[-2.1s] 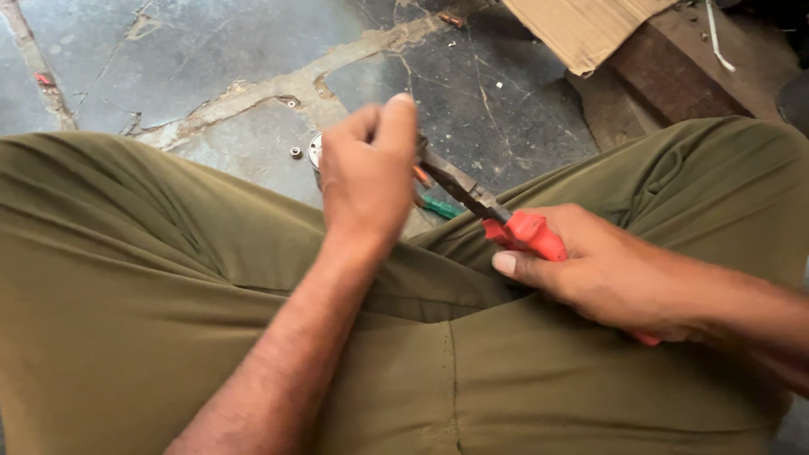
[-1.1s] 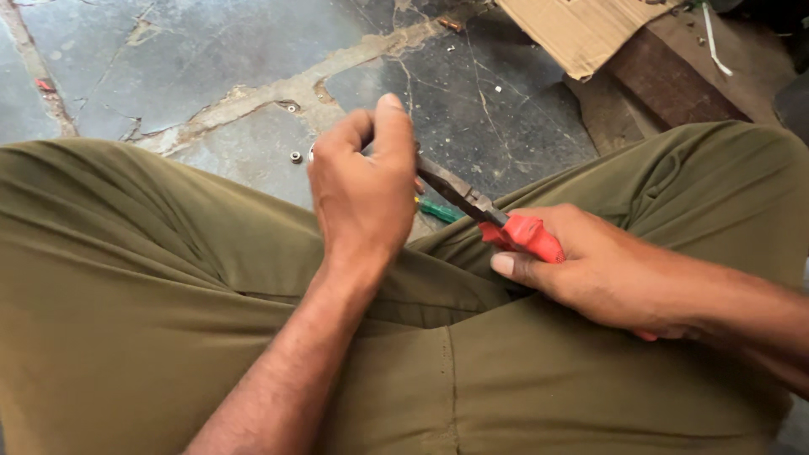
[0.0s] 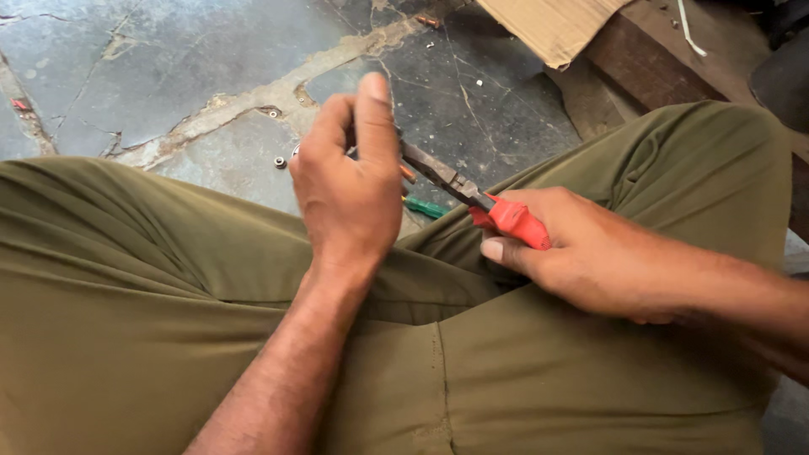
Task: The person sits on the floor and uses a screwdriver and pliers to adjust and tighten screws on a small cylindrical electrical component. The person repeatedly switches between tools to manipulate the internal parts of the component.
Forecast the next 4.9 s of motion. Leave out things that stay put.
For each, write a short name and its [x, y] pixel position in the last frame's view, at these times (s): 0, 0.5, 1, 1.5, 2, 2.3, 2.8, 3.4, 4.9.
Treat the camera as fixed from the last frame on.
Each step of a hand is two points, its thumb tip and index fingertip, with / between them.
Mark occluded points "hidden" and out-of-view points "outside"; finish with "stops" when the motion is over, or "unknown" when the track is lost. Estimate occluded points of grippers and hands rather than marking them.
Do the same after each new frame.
red-handled pliers: [498, 212] [497, 217] [492, 220] [492, 224] [496, 223] [485, 227] [488, 223] [489, 222] [476, 214]
round solenoid cap with terminal studs: [398, 157] [399, 159] [380, 163] [395, 148] [379, 139] [375, 170] hidden hidden [367, 154]
black cylindrical solenoid body: [354, 145] [355, 137] [363, 148] [366, 141] [369, 134] [358, 157] [359, 131] [358, 129] [349, 142]
left hand: [372, 80]/[379, 134] [384, 76]/[382, 133] [339, 85]/[393, 150] [368, 85]/[388, 140] [402, 85]/[388, 128] [345, 95]/[393, 148] [378, 76]/[376, 126] [378, 79]/[376, 123] [331, 84]/[387, 124]
right hand: [477, 249]/[496, 253] [472, 251]/[513, 265] [474, 254]/[486, 258] [483, 263]/[500, 267] [468, 255]/[487, 262] [468, 263]/[494, 274] [465, 258]/[488, 269] [464, 256]/[482, 263] [452, 251]/[465, 260]

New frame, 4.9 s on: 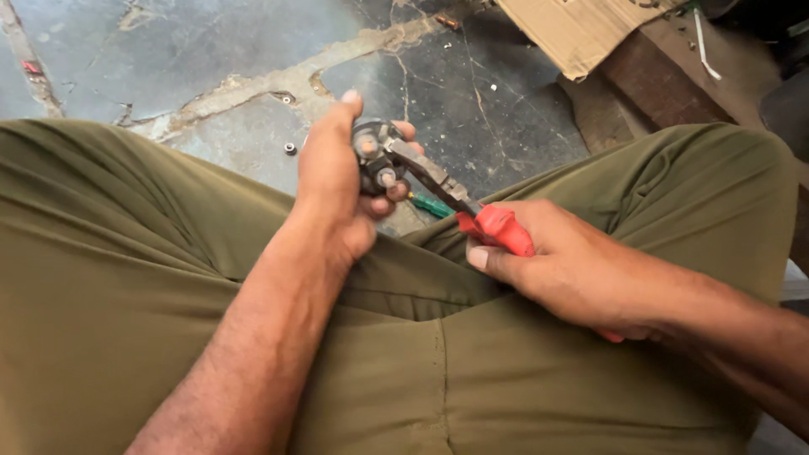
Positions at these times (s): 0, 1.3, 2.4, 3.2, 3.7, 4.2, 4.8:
red-handled pliers: [484, 221] [498, 208] [485, 71] [478, 138] [485, 155] stops
green-handled screwdriver: [421, 201] [421, 201] [421, 201] [421, 201] [478, 134] [499, 123] [505, 103]
round solenoid cap with terminal studs: [379, 158] [374, 151] [374, 154] [403, 192] [416, 177] [425, 182] [444, 160]
black cylindrical solenoid body: [363, 145] [362, 148] [363, 150] [348, 183] [357, 184] stops
left hand: [349, 89]/[401, 129] [350, 82]/[387, 154] [345, 69]/[386, 147] [418, 170]/[389, 181] [387, 177]/[389, 160] [415, 204]/[445, 157] [447, 167]/[429, 153]
right hand: [459, 256]/[471, 266] [477, 237]/[484, 253] [463, 104]/[487, 73] [437, 223]/[452, 189] [476, 143]/[492, 123] [466, 97]/[496, 88] [489, 67]/[514, 71]

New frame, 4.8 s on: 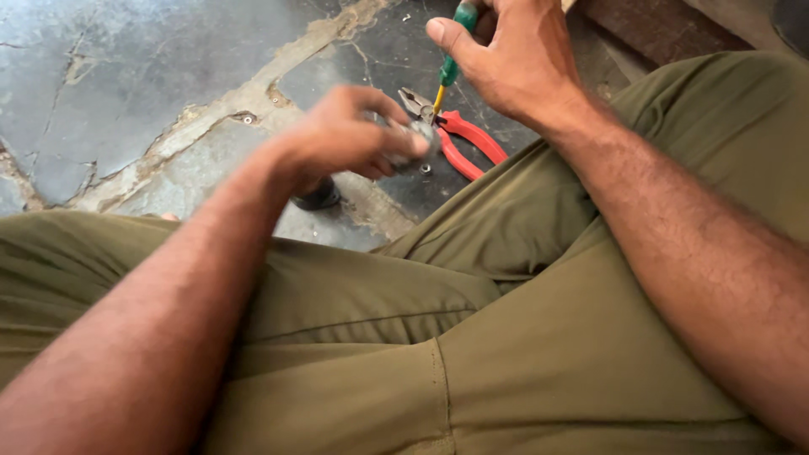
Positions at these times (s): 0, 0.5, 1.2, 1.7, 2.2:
red-handled pliers: [450, 128] [450, 128] [450, 128] [445, 130] [458, 53]
green-handled screwdriver: [449, 68] [451, 71] [419, 80] [378, 80] [372, 77]
round solenoid cap with terminal studs: [412, 143] [397, 169] [384, 156] stops
left hand: [414, 150]/[397, 137] [394, 182]/[385, 145] [413, 108]/[406, 85] [389, 107]/[383, 93] [391, 101]/[387, 97]
right hand: [436, 30]/[467, 28] [435, 36]/[473, 36] [404, 65]/[429, 40] [449, 176]/[463, 116] [442, 47]/[444, 71]

